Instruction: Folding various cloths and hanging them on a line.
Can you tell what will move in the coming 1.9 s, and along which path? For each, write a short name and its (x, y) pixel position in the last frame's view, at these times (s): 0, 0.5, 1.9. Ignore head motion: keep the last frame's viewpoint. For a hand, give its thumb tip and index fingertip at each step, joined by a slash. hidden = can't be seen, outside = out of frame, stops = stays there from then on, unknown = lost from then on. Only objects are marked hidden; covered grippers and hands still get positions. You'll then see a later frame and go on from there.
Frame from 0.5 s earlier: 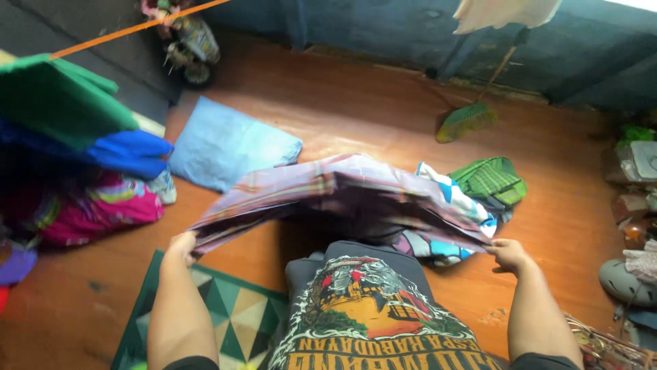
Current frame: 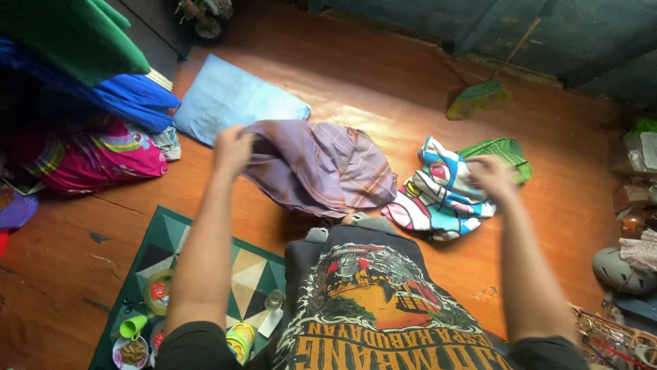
purple plaid cloth: (318, 168) (353, 179) (331, 251)
left hand: (251, 132)/(251, 135) (340, 138)/(350, 144) (331, 205)/(331, 195)
right hand: (469, 166)/(468, 162) (340, 169)/(353, 145) (341, 211)/(342, 197)

